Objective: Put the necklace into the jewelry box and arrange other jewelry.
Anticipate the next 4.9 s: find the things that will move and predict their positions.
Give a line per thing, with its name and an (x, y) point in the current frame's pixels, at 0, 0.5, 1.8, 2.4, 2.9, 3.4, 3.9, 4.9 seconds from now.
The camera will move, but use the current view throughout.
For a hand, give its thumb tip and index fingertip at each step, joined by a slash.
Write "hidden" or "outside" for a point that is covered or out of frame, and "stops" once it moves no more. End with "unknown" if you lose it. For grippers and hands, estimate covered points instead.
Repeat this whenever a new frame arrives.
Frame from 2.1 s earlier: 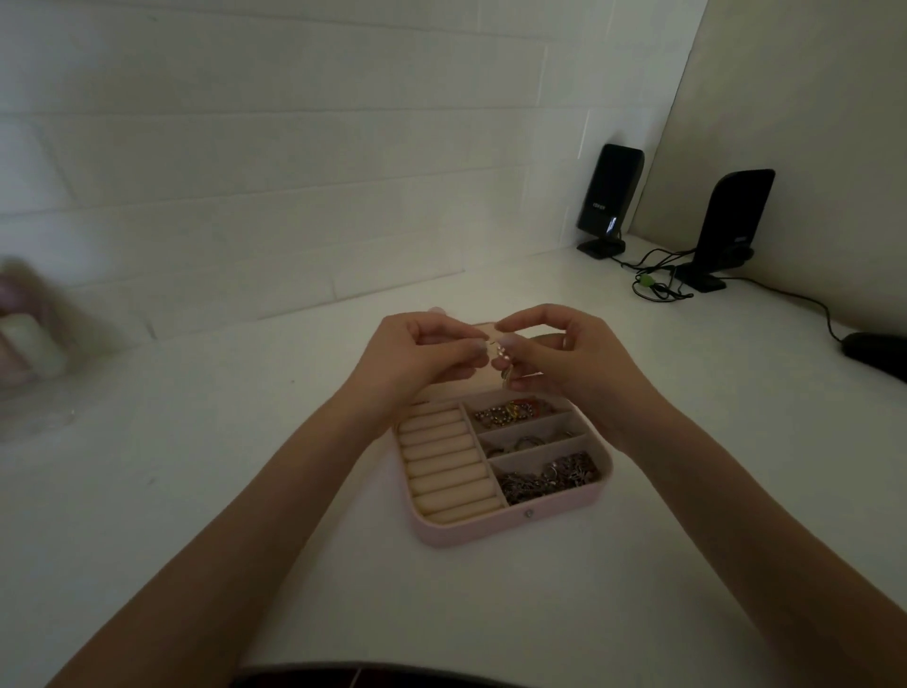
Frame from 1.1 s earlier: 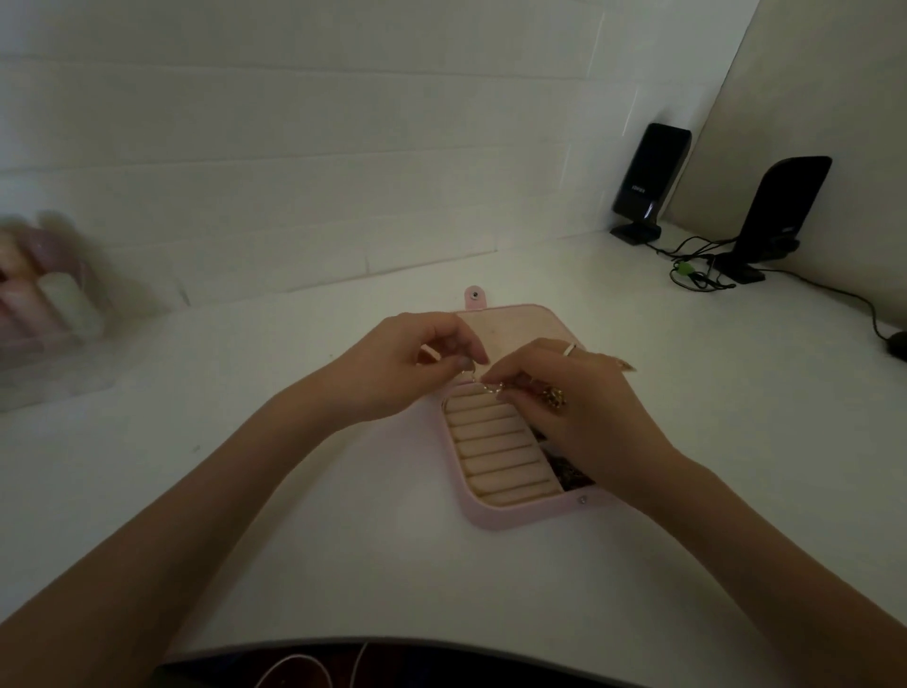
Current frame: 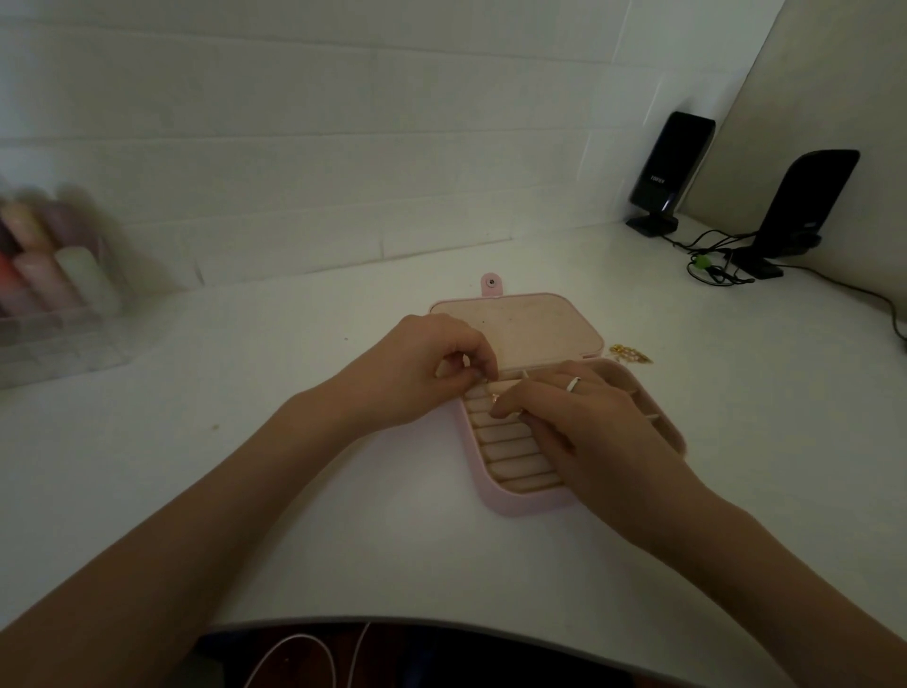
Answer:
gold flower earring: (621, 352) (621, 352) (621, 352) (621, 352) (621, 352) (621, 352) (643, 351) (681, 350)
left hand: (478, 375)/(491, 378) (478, 382)/(491, 387) (473, 365)/(477, 369) (487, 365)/(490, 372) (467, 372)/(482, 376) (464, 361)/(491, 371) (464, 347)/(486, 358) (485, 364)/(516, 366)
right hand: (526, 421)/(497, 414) (523, 416)/(486, 398) (524, 409)/(500, 382) (522, 409)/(502, 380) (547, 379)/(528, 360) (672, 321)/(657, 308) (638, 341)/(637, 342) (631, 355)/(627, 351)

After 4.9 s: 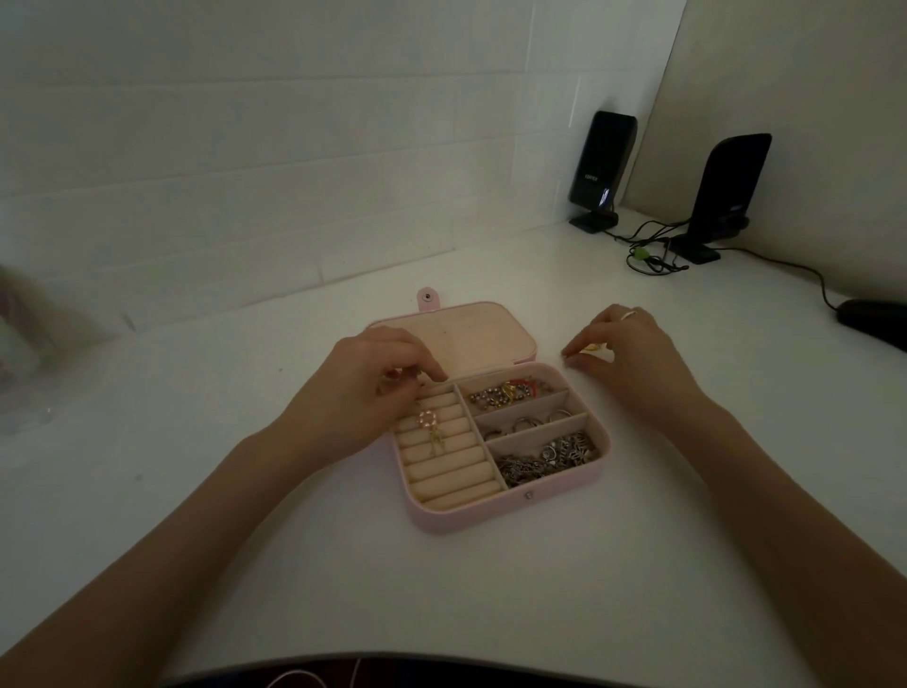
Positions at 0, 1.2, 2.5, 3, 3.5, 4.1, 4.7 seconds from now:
gold flower earring: (591, 349) (490, 338) (508, 339) (513, 338) (492, 369) (472, 376) (461, 367)
left hand: (412, 382)/(443, 380) (483, 327)/(492, 315) (489, 340)/(486, 334) (480, 328)/(504, 335) (483, 371)/(487, 362) (454, 368)/(459, 350) (466, 348)/(465, 341)
right hand: (568, 354)/(565, 351) (503, 374)/(508, 337) (517, 342)/(513, 339) (520, 341)/(517, 334) (504, 371)/(500, 359) (493, 385)/(485, 375) (483, 384)/(472, 379)

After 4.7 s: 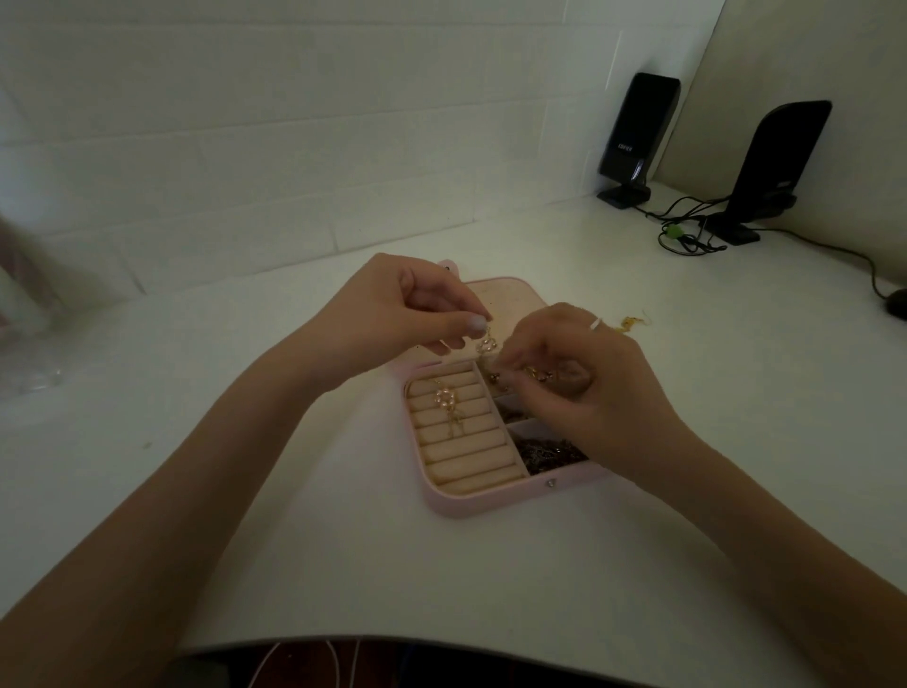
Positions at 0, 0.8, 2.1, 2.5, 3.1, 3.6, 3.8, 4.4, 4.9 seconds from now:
gold flower earring: (488, 345) (505, 359) (479, 392) stops
gold earring with leaf pendant: (629, 323) (629, 323) (629, 323) (629, 323) (624, 328) (625, 330) (606, 334) (536, 349) (520, 335)
left hand: (491, 325)/(490, 317) (487, 337)/(493, 321) (455, 370)/(467, 372) (453, 370)/(469, 370) (446, 352)/(467, 347) (455, 356)/(477, 354) (458, 359)/(478, 358) (536, 357)/(536, 319) (513, 335)/(511, 317)
right hand: (508, 364)/(496, 358) (510, 370)/(510, 359) (494, 399)/(470, 385) (481, 405)/(460, 388) (633, 323)/(630, 304) (652, 285)/(675, 309) (619, 314)/(644, 324) (544, 332)/(543, 325) (532, 345)/(538, 331)

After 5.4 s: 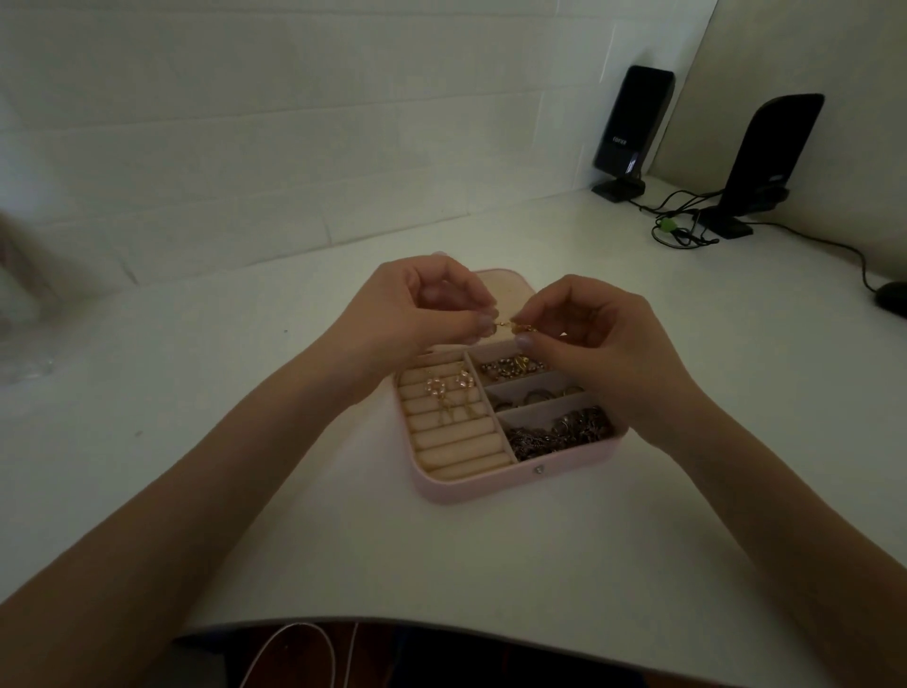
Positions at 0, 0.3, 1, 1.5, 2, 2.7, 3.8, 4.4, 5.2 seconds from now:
pink jewelry box: (500, 400) (500, 400) (500, 400) (500, 400) (500, 400) (496, 392) (493, 342) (489, 330) (483, 320)
gold earring with leaf pendant: (516, 328) (470, 376) (446, 413) (444, 421) (452, 425) (455, 424) hidden hidden hidden
left hand: (492, 330)/(489, 308) (432, 366)/(444, 354) (415, 407)/(411, 384) (417, 414)/(416, 390) (422, 418)/(424, 395) (409, 318)/(368, 359) (414, 294)/(433, 249) (463, 386)/(433, 254) (449, 381)/(430, 260)
right hand: (515, 344)/(520, 325) (485, 383)/(478, 373) (459, 412)/(441, 399) (466, 449)/(446, 429) (481, 387)/(460, 373) (538, 323)/(542, 293) (588, 326)/(540, 294) (494, 396)/(492, 297) (511, 341)/(533, 255)

